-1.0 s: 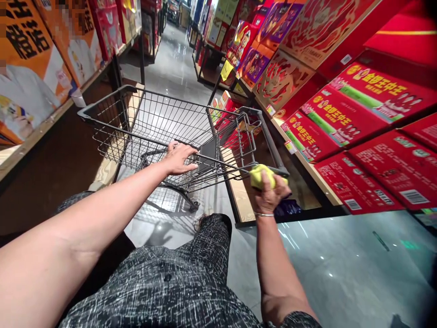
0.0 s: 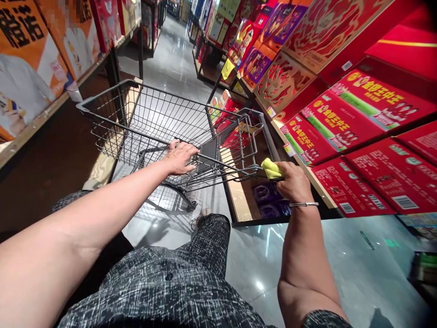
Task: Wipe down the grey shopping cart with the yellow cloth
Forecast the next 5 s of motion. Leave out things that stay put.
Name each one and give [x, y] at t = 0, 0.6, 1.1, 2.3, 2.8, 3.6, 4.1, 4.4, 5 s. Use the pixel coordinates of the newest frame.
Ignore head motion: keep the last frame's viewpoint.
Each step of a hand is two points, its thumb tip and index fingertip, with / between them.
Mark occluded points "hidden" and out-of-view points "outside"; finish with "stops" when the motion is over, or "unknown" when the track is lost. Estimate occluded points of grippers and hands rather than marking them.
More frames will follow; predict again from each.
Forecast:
grey wire shopping cart: [176, 140] [180, 135] [175, 129] [166, 126] [166, 127] [175, 125] [171, 125] [173, 124] [173, 121]
yellow cloth: [272, 169] [244, 171] [233, 171] hidden [212, 136] [232, 138] [232, 143] [158, 159] [244, 134]
left hand: [195, 166]/[198, 154] [191, 157]/[191, 142] [191, 151]/[195, 160] [156, 138]/[155, 115] [156, 135]/[154, 115] [149, 133]/[151, 99] [166, 124]/[175, 123] [149, 117]/[165, 122] [154, 151]/[164, 125]
right hand: [281, 179]/[271, 166] [255, 188]/[244, 164] [237, 176]/[227, 166] unknown

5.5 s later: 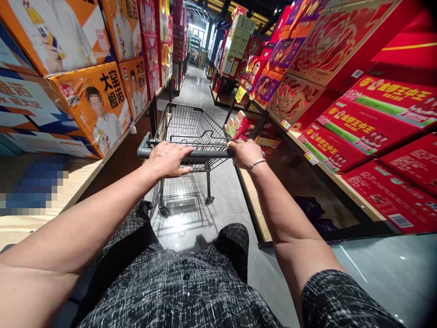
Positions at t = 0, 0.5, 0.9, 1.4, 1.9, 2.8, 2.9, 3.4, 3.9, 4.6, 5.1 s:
grey wire shopping cart: [195, 136] [195, 136] [194, 137] [196, 140] [200, 142] [206, 143] [206, 143] [209, 149] [205, 151] [202, 163] [201, 158]
yellow cloth: [231, 146] [247, 147] [237, 153] [208, 149] [210, 151] [215, 155] [212, 155] [203, 156] [195, 156] [182, 149] [176, 140]
left hand: [192, 169]/[194, 150] [191, 161]/[191, 147] [178, 139]/[176, 133] [191, 140]/[189, 134] [209, 165]/[203, 160] [195, 162]/[189, 153] [193, 162]/[187, 151] [181, 146]/[169, 133] [175, 138]/[166, 126] [165, 134]/[159, 116] [161, 129]/[160, 114]
right hand: [237, 153]/[231, 150] [252, 155]/[244, 151] [242, 159]/[236, 155] [213, 162]/[206, 149] [217, 163]/[207, 150] [218, 158]/[212, 155] [216, 159]/[211, 156] [210, 163]/[202, 157] [201, 163]/[194, 153] [188, 153]/[178, 146] [178, 142]/[174, 137]

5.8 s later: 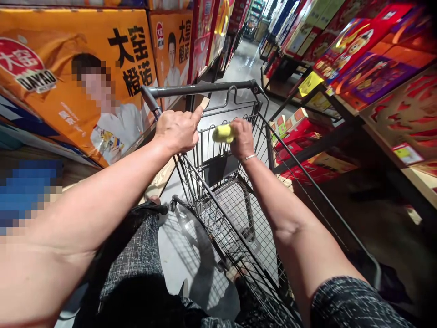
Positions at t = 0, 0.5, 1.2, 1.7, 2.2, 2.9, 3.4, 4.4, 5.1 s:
yellow cloth: [223, 134] [230, 181] [238, 161] [234, 205] [275, 126] [235, 187] [241, 187] [255, 188] [255, 203]
left hand: [196, 138]/[200, 105] [199, 136]/[201, 106] [212, 128]/[204, 103] [231, 146]/[230, 123] [226, 160]/[227, 145] [226, 156]/[231, 146] [219, 140]/[221, 136] [221, 137]/[221, 131] [228, 144]/[225, 136]
right hand: [231, 138]/[226, 127] [234, 181]/[228, 178] [243, 166]/[239, 161] [238, 211]/[237, 203] [280, 131]/[276, 125] [235, 195]/[234, 189] unknown

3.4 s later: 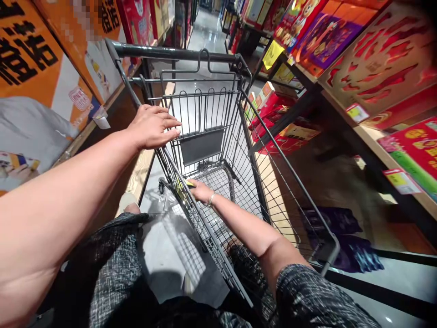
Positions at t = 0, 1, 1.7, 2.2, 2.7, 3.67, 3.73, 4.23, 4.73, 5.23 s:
grey wire shopping cart: [225, 180] [227, 180] [225, 181] [220, 187] [215, 194] [212, 195] [210, 196] [211, 195] [211, 198] [214, 196]
yellow cloth: [221, 174] [234, 172] [237, 187] [229, 196] [237, 186] [257, 161] [265, 153] [236, 208] [222, 212] [200, 219]
left hand: [180, 130]/[183, 124] [179, 126]/[182, 119] [189, 133]/[187, 124] [182, 128]/[182, 122] [175, 139]/[180, 130] [191, 166]/[199, 159] [191, 166]/[198, 158] [191, 163]/[199, 157] [190, 161]/[196, 159] [189, 159]/[192, 156]

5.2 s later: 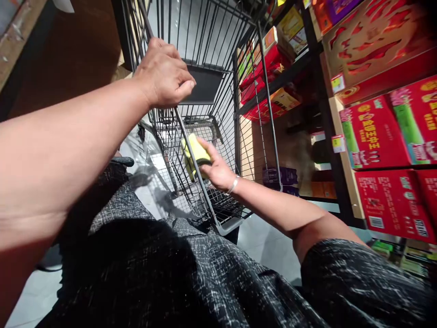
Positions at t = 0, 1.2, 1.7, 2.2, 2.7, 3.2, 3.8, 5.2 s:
grey wire shopping cart: [213, 132] hidden hidden [216, 138] [215, 135] [230, 137] [234, 128] [266, 104]
yellow cloth: [196, 153] hidden [219, 204] [243, 189] [216, 195] [209, 163] [233, 162] [186, 77]

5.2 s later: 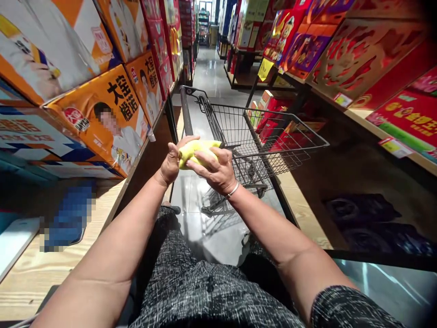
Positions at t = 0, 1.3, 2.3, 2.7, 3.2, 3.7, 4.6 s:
grey wire shopping cart: [242, 150] [237, 144] [245, 144] [238, 143] [237, 143] [236, 142] [234, 140]
yellow cloth: [198, 152] [217, 149] [210, 149] [226, 177] [215, 148] [235, 180] [230, 160]
left hand: [166, 141]/[198, 139] [190, 167]/[197, 145] [212, 152]/[207, 134] [203, 155]/[196, 144] [199, 152]/[192, 147] [196, 154]/[195, 142] [226, 171]/[230, 172]
right hand: [198, 167]/[186, 166] [217, 157]/[212, 143] [209, 161]/[200, 156] [224, 184]/[219, 184] [218, 155]/[212, 149] [238, 186]/[231, 182] [229, 176]/[231, 152]

